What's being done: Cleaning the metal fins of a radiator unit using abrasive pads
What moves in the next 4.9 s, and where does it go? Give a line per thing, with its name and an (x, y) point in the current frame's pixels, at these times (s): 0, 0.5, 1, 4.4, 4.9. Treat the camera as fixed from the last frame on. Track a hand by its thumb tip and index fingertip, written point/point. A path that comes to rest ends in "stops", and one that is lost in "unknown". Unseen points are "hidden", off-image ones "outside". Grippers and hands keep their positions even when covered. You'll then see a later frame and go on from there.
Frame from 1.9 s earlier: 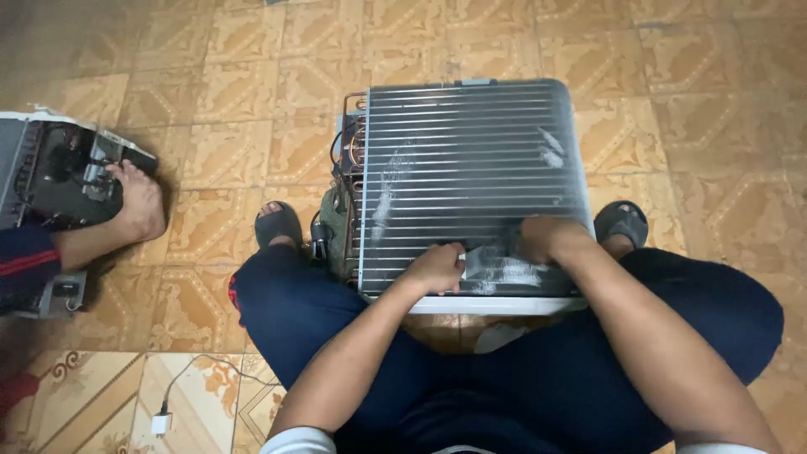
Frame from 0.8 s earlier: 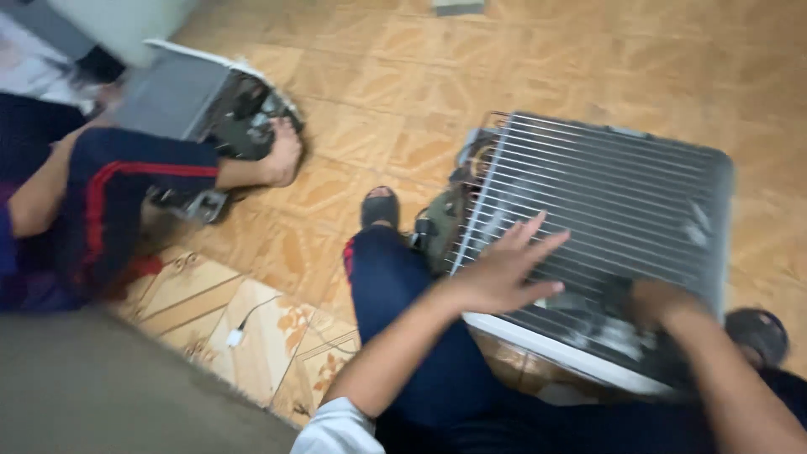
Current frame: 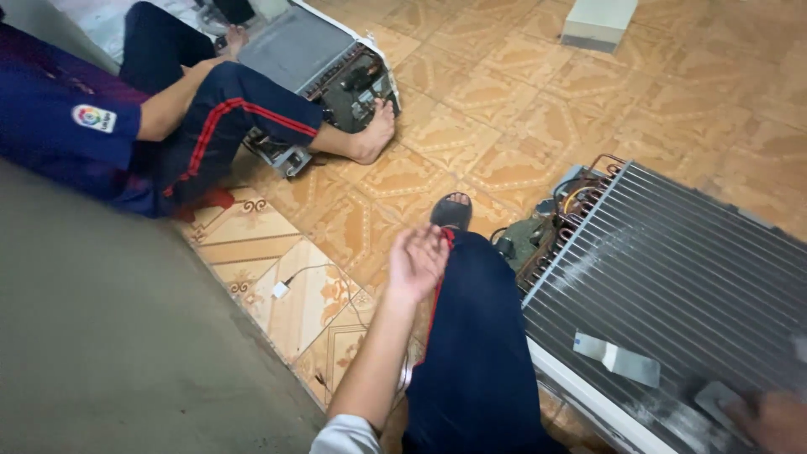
gray flat strip with white tape band: (617, 359) (617, 359) (617, 359) (650, 361) (641, 369)
plain gray flat strip: (723, 405) (718, 396) (726, 399) hidden (703, 401)
left hand: (411, 223)/(426, 220) outside/(24, 172) (152, 179)/(203, 163) (651, 341)/(651, 344) (637, 356)/(637, 361)

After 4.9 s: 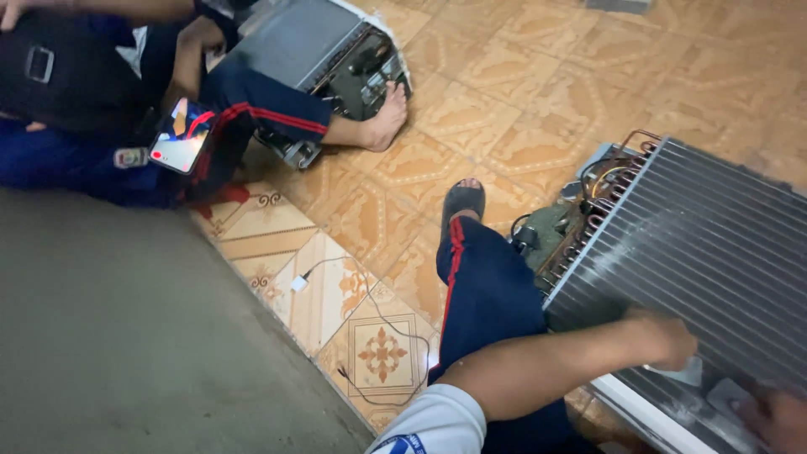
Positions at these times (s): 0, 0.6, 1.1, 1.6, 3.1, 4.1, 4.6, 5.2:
gray flat strip with white tape band: (671, 368) (656, 375) (635, 353) (661, 350) (672, 368) (661, 373) (669, 374) (662, 368)
plain gray flat strip: (731, 399) (770, 414) (755, 395) (761, 405) (754, 407) (740, 406) (761, 411) (753, 407)
left hand: (669, 356)/(667, 361) (672, 395)/(661, 379) (637, 347)/(652, 337) (656, 353)/(660, 347) (676, 380)/(679, 379) (675, 380)/(671, 378) (702, 390)/(689, 381) (695, 386)/(687, 375)
right hand: (740, 409)/(746, 408) (781, 436)/(788, 448) (781, 431)/(774, 432) (798, 438)/(791, 442) (770, 421)/(783, 434) (763, 437)/(760, 441) (790, 436)/(780, 445) (776, 420)/(769, 438)

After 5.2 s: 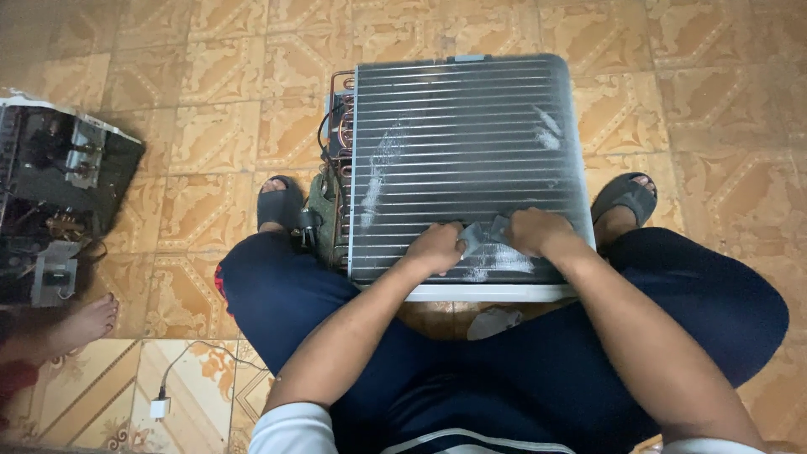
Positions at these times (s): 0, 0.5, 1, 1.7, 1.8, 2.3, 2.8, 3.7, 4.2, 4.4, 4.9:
left hand: (460, 246)/(460, 239) (461, 247)/(462, 241) (460, 245)/(457, 237) (458, 257)/(453, 237) (458, 256)/(453, 244) (457, 255)/(451, 241) (445, 250)/(451, 232) (456, 303)/(463, 244) (443, 261)/(439, 236) (443, 261)/(437, 239) (449, 258)/(444, 245)
right hand: (514, 228)/(523, 241) (510, 237)/(526, 254) (518, 234)/(531, 226) (516, 237)/(532, 220) (516, 238)/(535, 222) (515, 237)/(532, 219) (513, 239)/(531, 223) (524, 244)/(528, 241) (526, 236)/(530, 225) (528, 238)/(533, 233) (530, 256)/(535, 261)

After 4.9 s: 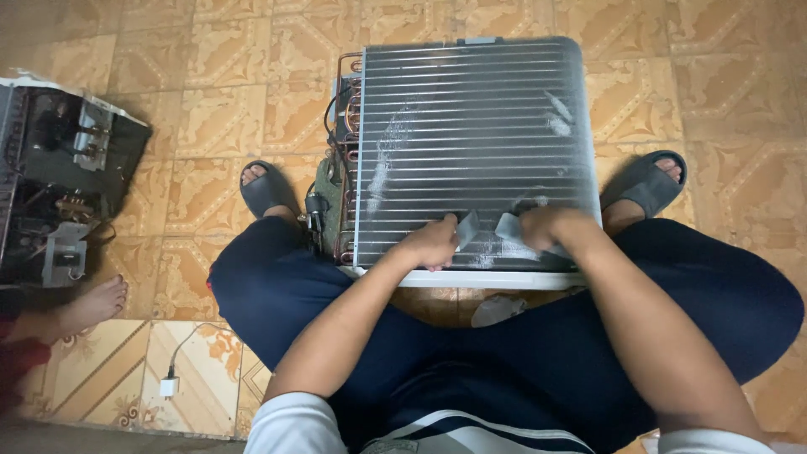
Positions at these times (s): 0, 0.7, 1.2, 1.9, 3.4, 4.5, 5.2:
gray flat strip with white tape band: (463, 233) (475, 239) (480, 238) (482, 240) (418, 196) (400, 156) (425, 189)
plain gray flat strip: (513, 228) (514, 230) (516, 230) (520, 229) (502, 176) (522, 118) (510, 160)
left hand: (455, 240)/(451, 228) (464, 243)/(463, 237) (466, 244)/(467, 250) (471, 246)/(470, 252) (418, 198)/(419, 209) (384, 150)/(400, 150) (413, 208)/(422, 189)
right hand: (537, 241)/(541, 246) (526, 239)/(540, 250) (522, 236)/(548, 249) (531, 238)/(548, 244) (514, 176)/(528, 172) (537, 122)/(527, 109) (523, 172)/(514, 160)

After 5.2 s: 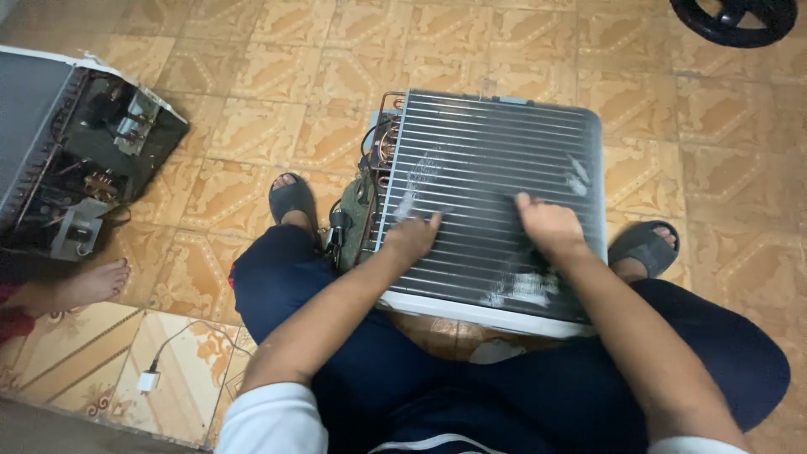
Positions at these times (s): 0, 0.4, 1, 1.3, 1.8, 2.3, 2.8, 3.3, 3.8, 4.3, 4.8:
gray flat strip with white tape band: (439, 217) (434, 222) (432, 208) (459, 230) (462, 236) (451, 237) (448, 235) (457, 242) (448, 240) (497, 249) (485, 235)
plain gray flat strip: (522, 202) (498, 221) (492, 240) (540, 243) (553, 248) (566, 252) (574, 261) (578, 274) (577, 277) (576, 267) (566, 251)
left hand: (425, 233)/(436, 217) (417, 240)/(429, 221) (422, 221)/(430, 201) (452, 235)/(463, 223) (447, 257)/(450, 244) (446, 251)/(449, 241) (439, 253)/(442, 238) (445, 260)/(452, 248) (443, 260)/(440, 251) (499, 251)/(495, 250) (485, 233)/(477, 225)
right hand: (533, 214)/(526, 202) (515, 235)/(503, 224) (516, 255)/(493, 247) (552, 248)/(552, 245) (569, 275)/(567, 269) (579, 266)/(592, 270) (593, 279)/(588, 271) (587, 274)/(591, 276) (569, 285)/(571, 285) (557, 270)/(558, 274) (549, 249)/(551, 252)

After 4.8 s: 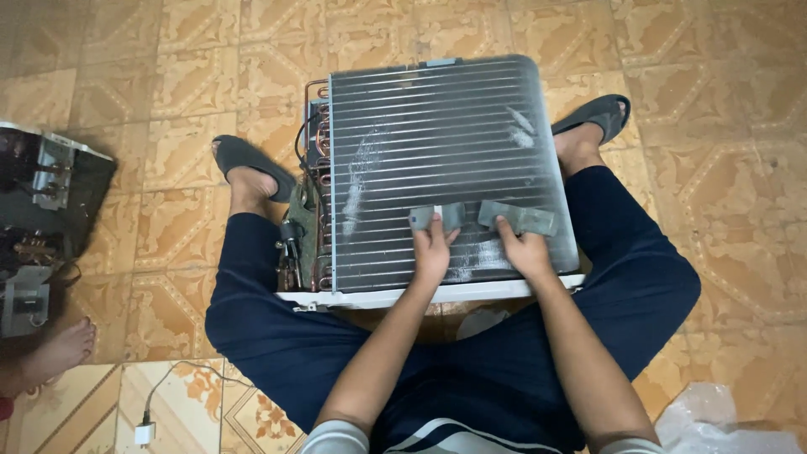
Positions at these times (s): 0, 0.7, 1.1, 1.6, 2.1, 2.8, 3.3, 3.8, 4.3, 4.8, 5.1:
gray flat strip with white tape band: (436, 217) (453, 216) stops
left hand: (435, 215)/(428, 209) (461, 221)/(455, 200) (465, 222)/(456, 207) stops
right hand: (500, 219)/(504, 221) (505, 214)/(510, 225) (503, 222)/(508, 226) (499, 223)/(507, 222) (493, 217)/(500, 222) (493, 214)/(501, 239) (494, 215)/(502, 241) (492, 215)/(503, 241) (493, 214)/(502, 236) stops

